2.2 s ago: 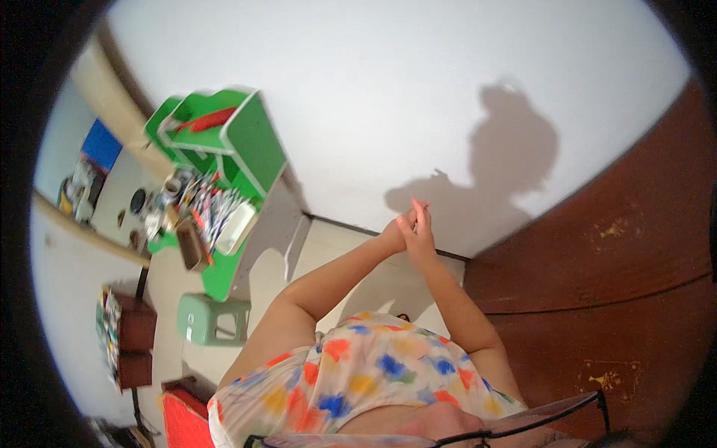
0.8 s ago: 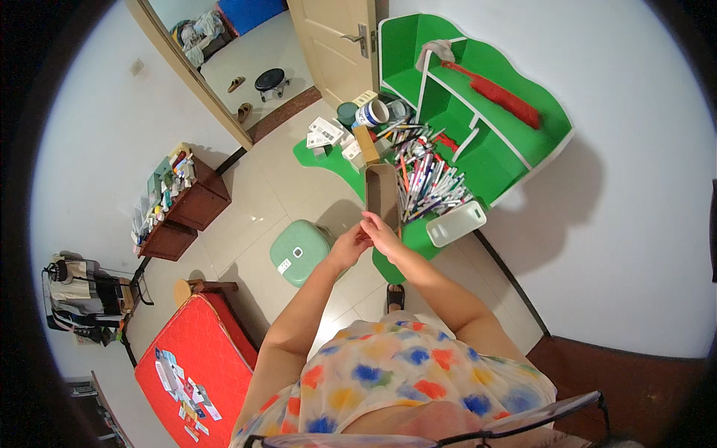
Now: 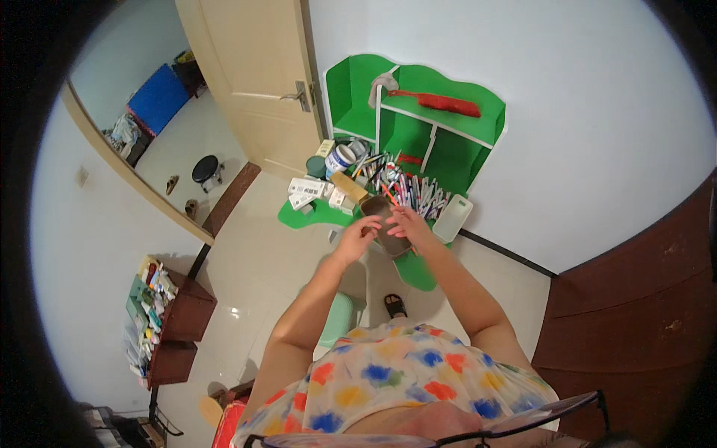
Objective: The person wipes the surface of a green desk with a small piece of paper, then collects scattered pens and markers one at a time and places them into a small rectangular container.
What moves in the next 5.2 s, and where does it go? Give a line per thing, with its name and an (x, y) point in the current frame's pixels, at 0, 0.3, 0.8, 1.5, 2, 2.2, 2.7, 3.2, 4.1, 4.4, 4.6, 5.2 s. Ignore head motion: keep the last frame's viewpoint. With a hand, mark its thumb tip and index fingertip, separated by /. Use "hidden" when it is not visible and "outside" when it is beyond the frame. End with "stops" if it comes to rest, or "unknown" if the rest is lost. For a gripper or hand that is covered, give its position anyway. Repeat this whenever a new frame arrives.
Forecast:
crumpled white paper wipe: (382, 85) (382, 85) (381, 82) (388, 139) (370, 150) (362, 161) (307, 286) (296, 447) (265, 326) (354, 196) (438, 122) (447, 119)
red dusting brush: (440, 102) (440, 102) (440, 102) (440, 102) (435, 109) (427, 114) (307, 200) outside outside hidden hidden hidden
left hand: (370, 234)/(377, 219) (366, 213)/(373, 198) (351, 182)/(354, 170) (382, 147)/(379, 144) (362, 152)/(360, 155) (342, 156)/(353, 162) (291, 241)/(308, 239) (277, 446)/(279, 443) (258, 319)/(265, 302) (322, 229)/(331, 225) (349, 205)/(355, 203) (379, 141)/(370, 138)
right hand: (391, 216)/(387, 214) (400, 158)/(400, 155) (376, 89)/(387, 72) (406, 115)/(407, 109) (413, 124)/(420, 105) (413, 129)/(411, 111) (321, 208)/(303, 205) (297, 404)/(274, 410) (278, 329)/(256, 321) (357, 186)/(359, 170) (438, 122)/(439, 116) (450, 136)/(449, 127)

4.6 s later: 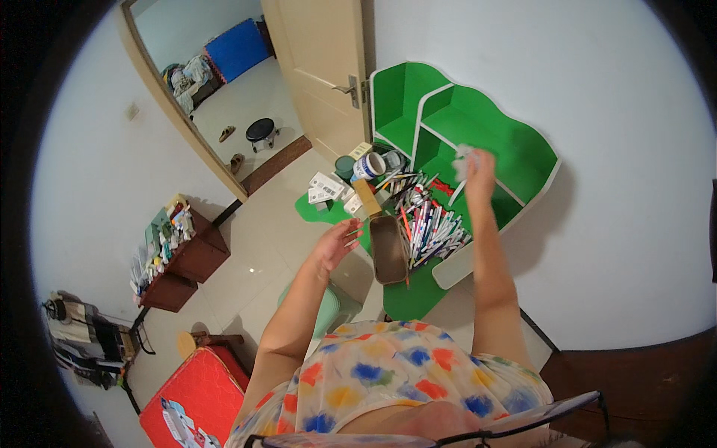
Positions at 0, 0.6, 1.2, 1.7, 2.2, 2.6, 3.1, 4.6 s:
crumpled white paper wipe: (464, 162) (483, 161) (497, 151) (466, 118) (436, 131) (474, 142) (458, 113) (438, 132)
left hand: (347, 222)/(357, 221) (406, 163)/(401, 156) (431, 117)/(430, 104) (436, 118)/(434, 104) (429, 116)/(427, 103) stops
right hand: (471, 160)/(474, 154) (487, 177)/(489, 166) (497, 161)/(499, 159) (465, 123)/(467, 124) (437, 141)/(435, 134) (477, 154)/(477, 146) (454, 115)/(458, 115) (441, 147)/(440, 136)

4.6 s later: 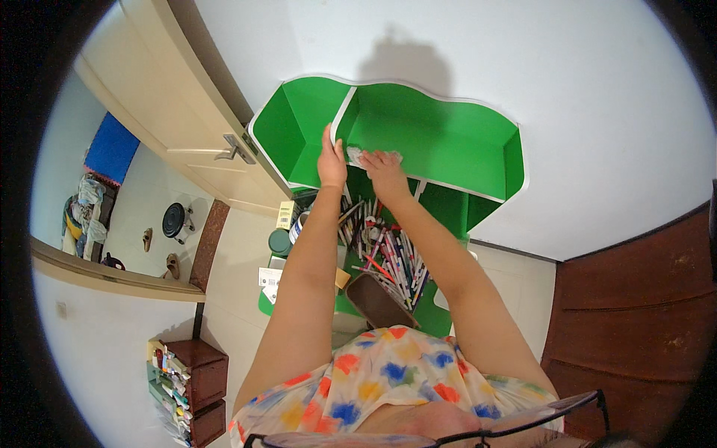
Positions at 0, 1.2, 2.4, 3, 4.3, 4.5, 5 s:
crumpled white paper wipe: (361, 157) (503, 162) (383, 137) (412, 135) (452, 220) (420, 215) (331, 184)
left hand: (339, 141)/(327, 125) (368, 176)/(361, 156) (356, 188)/(361, 159) (354, 186)/(358, 155) (358, 255)/(356, 234) (343, 248)/(339, 227) (306, 213)/(306, 195)
right hand: (373, 174)/(366, 160) (517, 164)/(515, 153) (373, 151)/(374, 143) (403, 145)/(398, 142) (452, 234)/(447, 224) (423, 231)/(416, 220) (329, 197)/(326, 190)

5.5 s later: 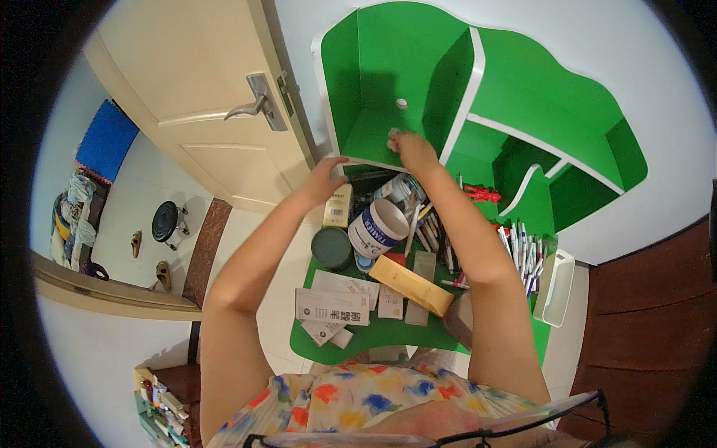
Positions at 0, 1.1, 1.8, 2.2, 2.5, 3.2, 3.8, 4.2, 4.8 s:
crumpled white paper wipe: (394, 138) (423, 160) (425, 119) (404, 114) (380, 112) (401, 139) (411, 131) (414, 148) (405, 148)
left hand: (342, 180)/(345, 159) (352, 165)/(326, 140) (353, 145)/(342, 138) (354, 146)/(342, 143) (359, 146)/(349, 144) (355, 145)/(345, 133) (353, 144)/(343, 133) (356, 145)/(346, 138) (357, 145)/(346, 140)
right hand: (394, 145)/(394, 143) (422, 173)/(421, 165) (423, 126)/(424, 125) (400, 117)/(407, 117) (380, 112)/(377, 109) (408, 145)/(398, 137) (410, 138)/(406, 136) (415, 151)/(417, 150) (406, 152)/(406, 149)

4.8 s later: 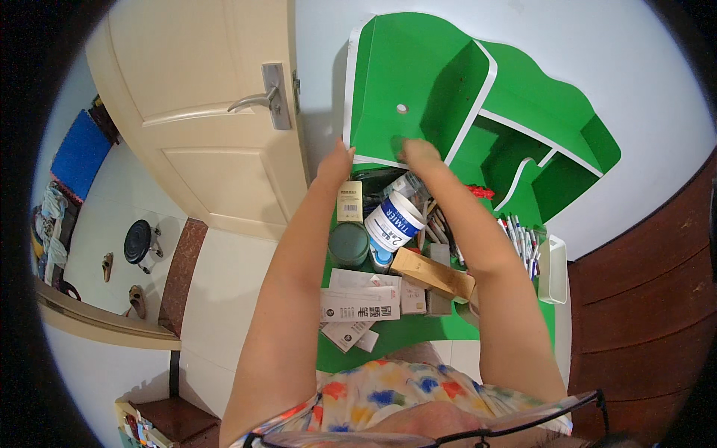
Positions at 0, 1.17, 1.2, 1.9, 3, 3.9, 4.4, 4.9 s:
crumpled white paper wipe: (402, 152) (428, 150) (435, 149) (554, 234) (522, 185) (493, 200) (504, 198) (515, 196)
left hand: (355, 150)/(342, 145) (362, 155)/(357, 130) (371, 158)/(367, 132) (463, 321)/(485, 307) (453, 328)/(473, 315) (458, 322)/(479, 306) stops
right hand: (403, 156)/(403, 154) (433, 158)/(429, 152) (440, 159)/(436, 151) (556, 239)/(555, 234) (520, 192)/(515, 188) (495, 206)/(491, 207) (516, 208)/(517, 208) (513, 199)/(515, 196)

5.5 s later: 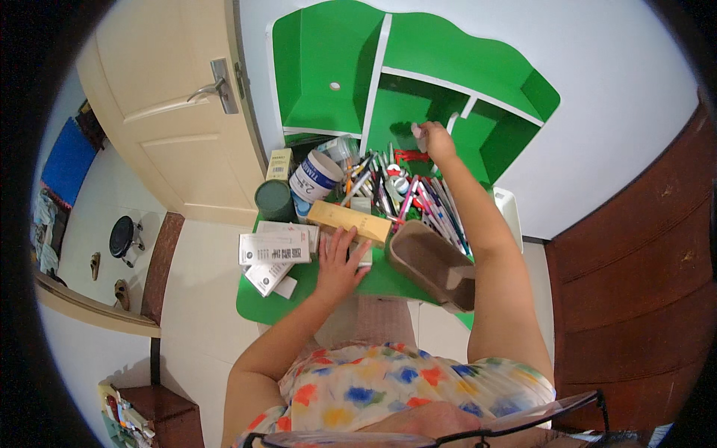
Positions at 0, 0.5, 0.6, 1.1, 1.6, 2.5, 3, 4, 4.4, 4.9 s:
crumpled white paper wipe: (419, 136) (414, 136) (409, 134) (387, 140) (398, 144) (416, 138) (503, 274) (514, 302) (514, 302) hidden
brown rectangular container: (435, 265) (435, 265) (435, 265) (435, 265) (435, 265) (435, 265) (435, 265) (427, 280) (423, 284) (432, 283)
left hand: (368, 270)/(371, 243) (365, 272)/(364, 243) (366, 272)/(367, 243) (363, 270)/(364, 243) (363, 266)/(364, 239) (361, 259)/(361, 234) (361, 252)/(361, 227) (404, 298)/(413, 279) (391, 310)/(383, 250) (397, 305)/(393, 252)
right hand: (428, 133)/(426, 127) (409, 144)/(405, 140) (404, 141)/(402, 135) (394, 147)/(385, 146) (396, 146)/(388, 144) (424, 144)/(424, 137) (527, 266)/(525, 260) (475, 293)/(475, 278) (483, 283)/(483, 268) (455, 253)/(464, 247)

